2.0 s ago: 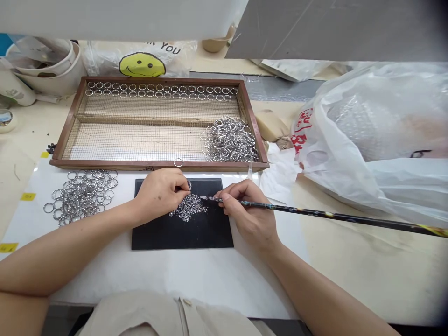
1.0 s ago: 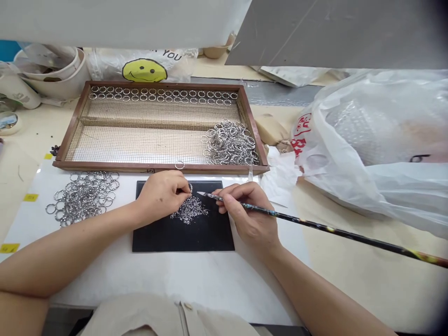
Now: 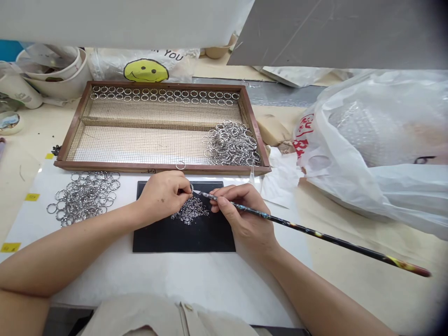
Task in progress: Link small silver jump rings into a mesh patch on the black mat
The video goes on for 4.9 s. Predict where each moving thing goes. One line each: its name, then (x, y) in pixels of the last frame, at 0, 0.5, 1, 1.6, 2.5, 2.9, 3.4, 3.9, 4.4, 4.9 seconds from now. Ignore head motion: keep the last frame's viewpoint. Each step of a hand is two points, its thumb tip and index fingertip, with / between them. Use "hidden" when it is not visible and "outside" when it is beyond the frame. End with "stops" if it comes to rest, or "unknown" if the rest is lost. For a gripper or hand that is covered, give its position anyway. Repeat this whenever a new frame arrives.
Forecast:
long black patterned picker pencil: (311, 232) (327, 221) (330, 219) (325, 233) (315, 233) (315, 233) (331, 217) (332, 218) (328, 227) (317, 228)
right hand: (218, 198)/(224, 202) (226, 197)/(233, 206) (226, 198)/(232, 207) (225, 197)/(230, 204) (219, 198)/(224, 201) (218, 198)/(224, 202) (225, 197)/(233, 207) (224, 199)/(232, 207) (228, 194)/(233, 204) (222, 196)/(227, 202)

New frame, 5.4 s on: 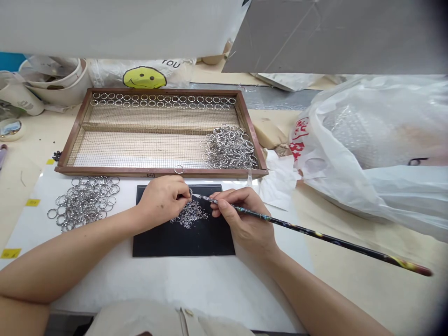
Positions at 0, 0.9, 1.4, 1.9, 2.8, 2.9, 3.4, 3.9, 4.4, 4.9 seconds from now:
long black patterned picker pencil: (312, 233) (312, 234) (314, 235) (312, 236) (324, 225) (324, 226) (316, 237) (315, 237) (316, 237) (321, 231)

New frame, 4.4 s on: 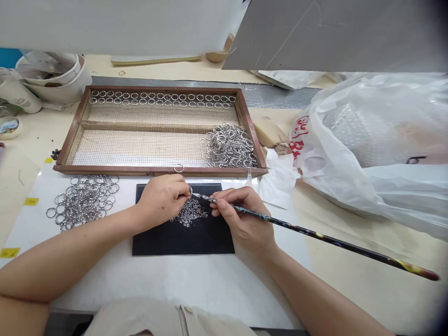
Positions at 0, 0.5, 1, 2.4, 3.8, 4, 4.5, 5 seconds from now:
long black patterned picker pencil: (316, 235) (321, 229) (313, 223) (392, 220) (289, 214) (292, 214) (286, 207) (279, 172)
right hand: (218, 200)/(225, 205) (221, 196)/(227, 203) (216, 197)/(222, 206) (260, 190)/(266, 202) (212, 188)/(219, 196) (213, 188)/(220, 197) (210, 190)/(216, 188) (218, 178)/(215, 182)

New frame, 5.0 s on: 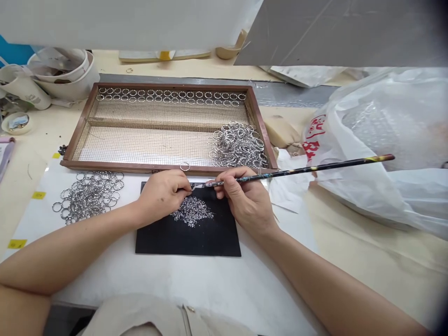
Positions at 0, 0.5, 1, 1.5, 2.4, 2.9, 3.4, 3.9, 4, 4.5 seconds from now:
long black patterned picker pencil: (293, 172) (292, 167) (293, 168) (295, 168) (297, 169) (298, 170) (293, 169) (310, 170) (306, 173) (313, 179)
right hand: (225, 177)/(223, 181) (225, 174)/(223, 179) (224, 176)/(222, 181) (224, 175)/(223, 181) (224, 176)/(222, 181) (224, 177)/(222, 182) (225, 175)/(223, 180) (227, 177)/(228, 182) (221, 182)/(228, 185) (219, 187)/(228, 191)

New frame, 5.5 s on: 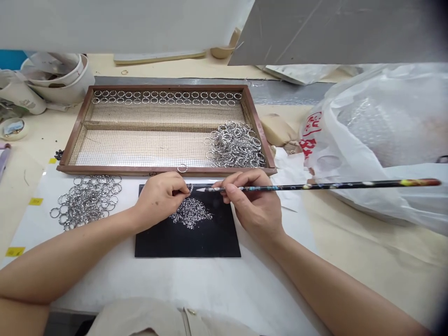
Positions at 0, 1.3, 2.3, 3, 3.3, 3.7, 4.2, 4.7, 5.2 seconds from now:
long black patterned picker pencil: (317, 186) (318, 202) (320, 204) (312, 188) (318, 192) (318, 203) (318, 204) (318, 204) (311, 190)
right hand: (225, 185)/(236, 190) (219, 190)/(229, 195) (219, 190)/(228, 195) (215, 192)/(223, 196) (220, 190)/(228, 196) (220, 190)/(230, 195) (218, 191)/(229, 196) (219, 191)/(229, 195) (213, 192)/(223, 197)

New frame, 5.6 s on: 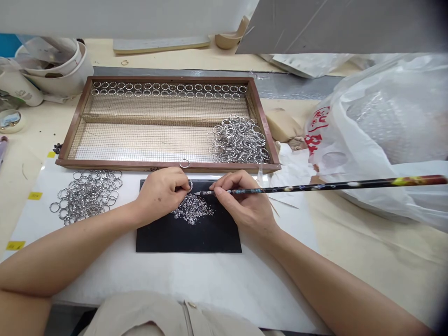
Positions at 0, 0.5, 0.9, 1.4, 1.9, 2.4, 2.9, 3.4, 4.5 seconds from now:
long black patterned picker pencil: (321, 187) (331, 193) (327, 198) (327, 199) (328, 191) (314, 186) (310, 189) (327, 196) (326, 196)
right hand: (216, 188)/(225, 192) (226, 184)/(234, 189) (223, 185)/(233, 190) (222, 185)/(232, 190) (222, 185)/(231, 190) (215, 188)/(223, 193) (212, 189)/(220, 193) (226, 185)/(236, 191) (220, 185)/(229, 190)

